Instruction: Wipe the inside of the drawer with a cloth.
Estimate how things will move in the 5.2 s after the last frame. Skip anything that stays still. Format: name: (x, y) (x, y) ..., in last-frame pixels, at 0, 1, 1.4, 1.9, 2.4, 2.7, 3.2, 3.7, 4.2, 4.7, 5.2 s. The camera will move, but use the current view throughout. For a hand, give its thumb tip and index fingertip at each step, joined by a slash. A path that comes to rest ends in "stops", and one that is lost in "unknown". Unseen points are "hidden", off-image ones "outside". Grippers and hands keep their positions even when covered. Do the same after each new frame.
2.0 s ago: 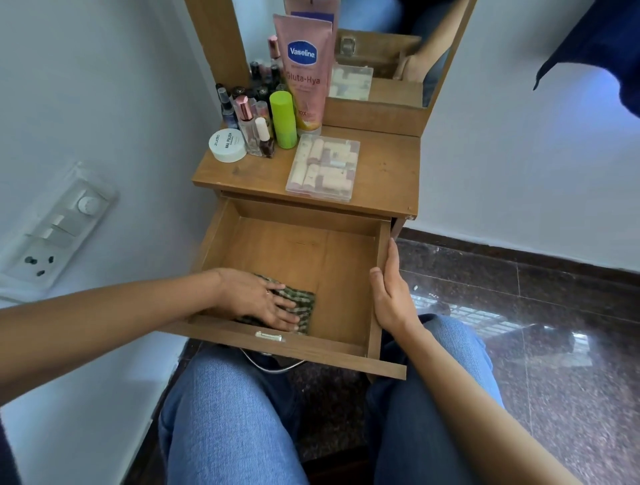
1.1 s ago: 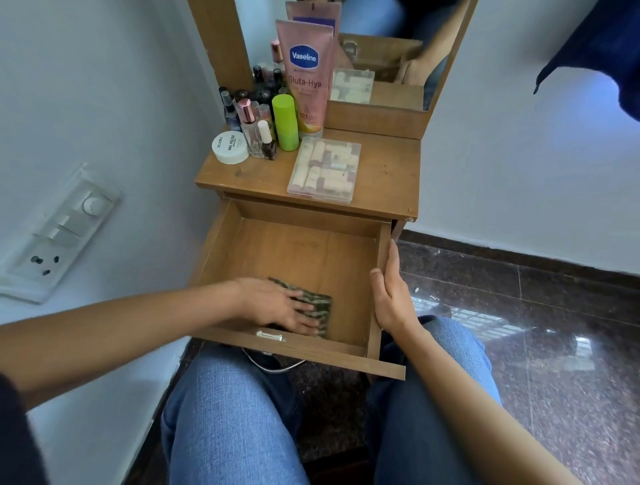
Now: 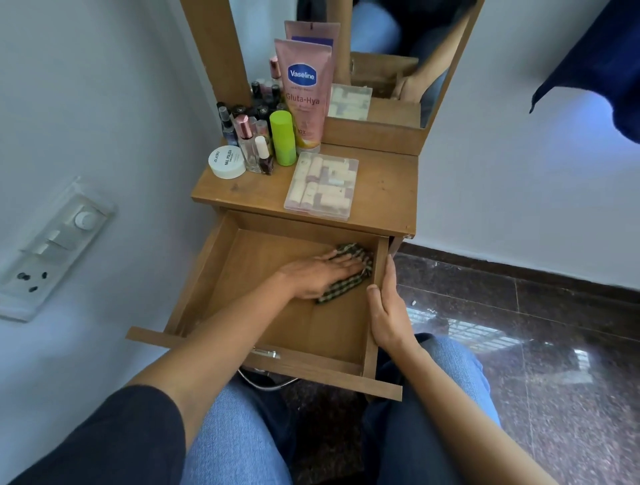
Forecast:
green checkered cloth: (346, 271) (339, 262) (348, 259) (352, 261) (298, 260) (263, 254) (254, 262) (245, 256) (228, 311) (224, 317) (322, 338)
left hand: (333, 279)/(364, 259) (356, 279)/(357, 248) (365, 272)/(367, 245) (357, 274)/(372, 244) (310, 259)/(311, 233) (274, 251)/(271, 226) (230, 268)/(229, 248) (176, 277)/(182, 256) (180, 276)/(190, 259) (180, 278)/(192, 260) (178, 281)/(191, 261)
right hand: (372, 284)/(388, 254) (373, 281)/(390, 249) (374, 281)/(390, 247) (373, 279)/(391, 249) (374, 280)/(389, 249) (373, 279)/(389, 250) (343, 283)/(339, 241) (238, 279)/(255, 240) (256, 328)/(219, 298) (247, 325)/(211, 312) (344, 341)/(308, 344)

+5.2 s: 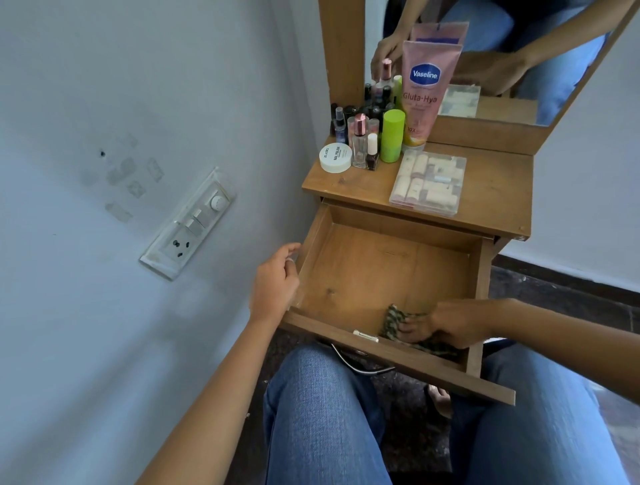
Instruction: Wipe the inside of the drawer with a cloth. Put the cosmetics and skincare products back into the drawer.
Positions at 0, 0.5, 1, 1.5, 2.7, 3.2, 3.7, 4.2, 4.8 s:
green checkered cloth: (412, 331) (318, 303) (402, 327) (331, 305) (426, 338) (466, 319) (529, 185) (501, 176) (498, 176)
left hand: (286, 260)/(298, 244) (285, 259)/(295, 244) (283, 260)/(295, 244) (284, 259)/(296, 243) (287, 263)/(297, 246) (322, 253)/(326, 236) (377, 239)/(375, 219) (400, 217)/(396, 214) (413, 193)/(391, 204)
right hand: (435, 337)/(397, 335) (341, 308)/(305, 299) (426, 334)/(393, 334) (351, 305)/(314, 294) (456, 338)/(429, 356) (486, 312)/(443, 315) (569, 180)/(537, 157) (483, 202)/(492, 172) (455, 227)/(457, 189)

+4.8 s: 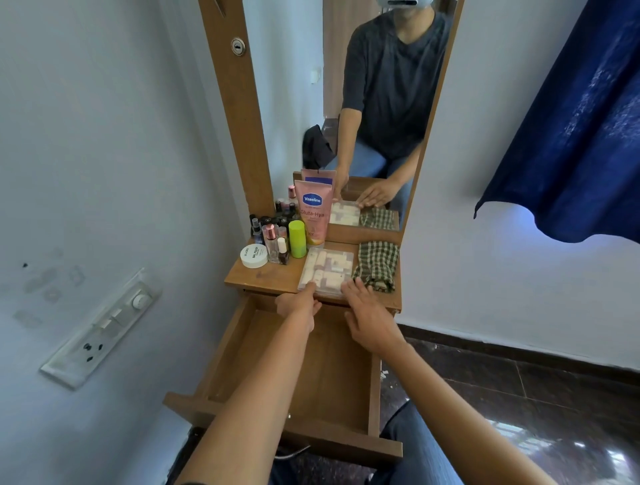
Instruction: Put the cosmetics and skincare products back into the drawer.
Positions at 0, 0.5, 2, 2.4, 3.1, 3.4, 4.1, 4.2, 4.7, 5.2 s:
clear plastic compartment box: (326, 271) (317, 294) (347, 350) (327, 343) stops
dark nail polish with white cap: (283, 251) (283, 251) (283, 251) (283, 251) (282, 248) (288, 254) (290, 254) (290, 252) (269, 315) (255, 310)
clear perfume bottle with pink cap: (272, 244) (272, 244) (272, 244) (272, 244) (272, 244) (272, 244) (265, 242) (256, 249) (241, 320) (232, 332)
left hand: (315, 282)/(301, 291) (302, 309)/(298, 309) (325, 362)/(327, 356) (278, 313)/(272, 302) (253, 253)/(252, 238) (266, 253)/(261, 240) (272, 242)/(262, 241) (267, 249)/(255, 245) (251, 324)/(237, 317) (244, 331)/(232, 326)
right hand: (348, 307)/(346, 278) (339, 331)/(334, 302) (370, 360)/(371, 330) (338, 329)/(336, 310) (281, 259)/(288, 247) (283, 260)/(294, 256) (285, 262)/(298, 259) (285, 262)/(295, 259) (268, 327)/(275, 319) (260, 320)/(263, 314)

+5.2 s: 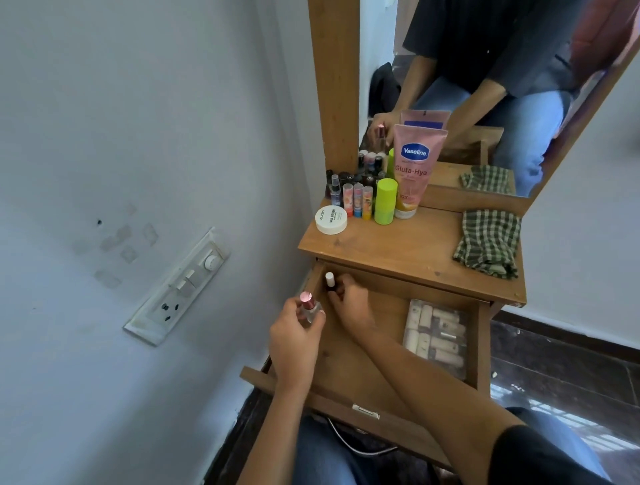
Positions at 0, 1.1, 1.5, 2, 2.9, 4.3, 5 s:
clear perfume bottle with pink cap: (310, 309) (319, 332) (305, 336) (309, 327) stops
pink lip balm tube with red base: (348, 199) (348, 199) (348, 199) (348, 199) (348, 199) (334, 310) (292, 359)
pink lip balm tube with yellow base: (367, 202) (367, 202) (367, 202) (367, 202) hidden (356, 323) (329, 376)
left hand: (323, 309)/(309, 301) (313, 324)/(302, 311) (276, 321)/(281, 307) (278, 324)/(283, 310) (345, 201)/(340, 175) (333, 299)/(335, 288) (293, 371)/(304, 355)
right hand: (334, 293)/(337, 287) (319, 345)/(326, 334) (304, 346)/(314, 334) (309, 341)/(317, 325) (375, 202)/(376, 183) (359, 321)/(365, 314) (335, 380)/(325, 372)

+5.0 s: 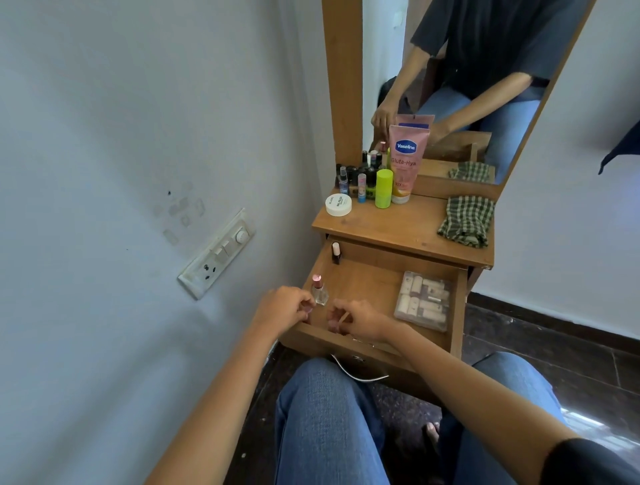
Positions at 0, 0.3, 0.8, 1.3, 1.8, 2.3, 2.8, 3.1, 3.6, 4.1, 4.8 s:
pink lip balm tube with yellow base: (335, 323) (330, 323) (313, 319) stops
pink lip balm tube with blue base: (362, 188) (362, 188) (362, 188) (362, 188) (362, 185) (362, 190) (370, 197) stops
left hand: (307, 316)/(315, 305) (304, 315)/(311, 315) (300, 308)/(306, 312) (321, 273)/(326, 269) (342, 207)/(343, 194) (342, 210)/(340, 198) (342, 197)/(340, 185) (338, 195)/(336, 185) (337, 184)/(334, 175) (350, 179)/(339, 178) (338, 179)/(328, 175)
right hand: (340, 326)/(332, 320) (339, 329)/(328, 325) (325, 324)/(314, 323) (360, 264)/(349, 260) (362, 189)/(364, 163) (362, 184)/(366, 183) (366, 200)/(369, 199) (366, 208)/(370, 206) (366, 209)/(370, 207) stops

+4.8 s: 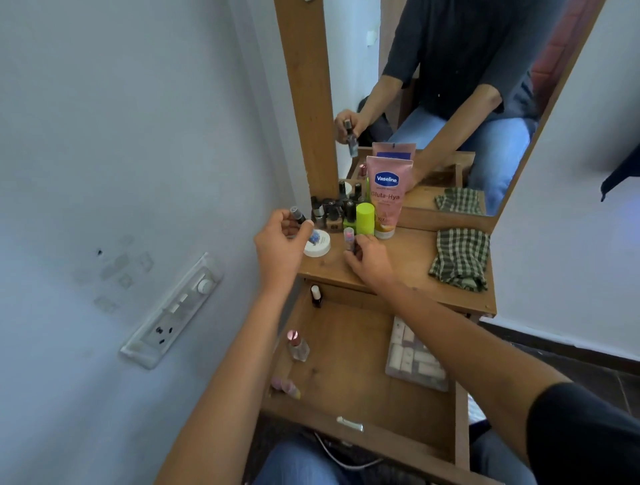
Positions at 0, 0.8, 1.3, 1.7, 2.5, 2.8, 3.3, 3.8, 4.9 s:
pink lip balm tube with blue base: (349, 239) (317, 394) (299, 390) stops
small blue spray bottle: (305, 225) (288, 319) (284, 333) (289, 353) (288, 360) stops
beige nail polish with black cap: (333, 219) (333, 219) (333, 219) (333, 219) (333, 219) (333, 219) (333, 219) (333, 219) (324, 207)
left hand: (309, 221)/(297, 217) (292, 316)/(281, 311) (289, 332)/(278, 324) (296, 356)/(288, 348) (296, 356)/(285, 348) (292, 355)/(282, 348) (298, 350)/(283, 343) (305, 250)/(300, 235) (316, 193)/(317, 185)
right hand: (347, 251)/(352, 250) (328, 400)/(317, 395) (313, 392)/(307, 384) (314, 374)/(310, 359) (307, 373)/(304, 371) (307, 371)/(301, 368) (311, 374)/(306, 374) (347, 234)/(342, 213) (347, 202)/(341, 193)

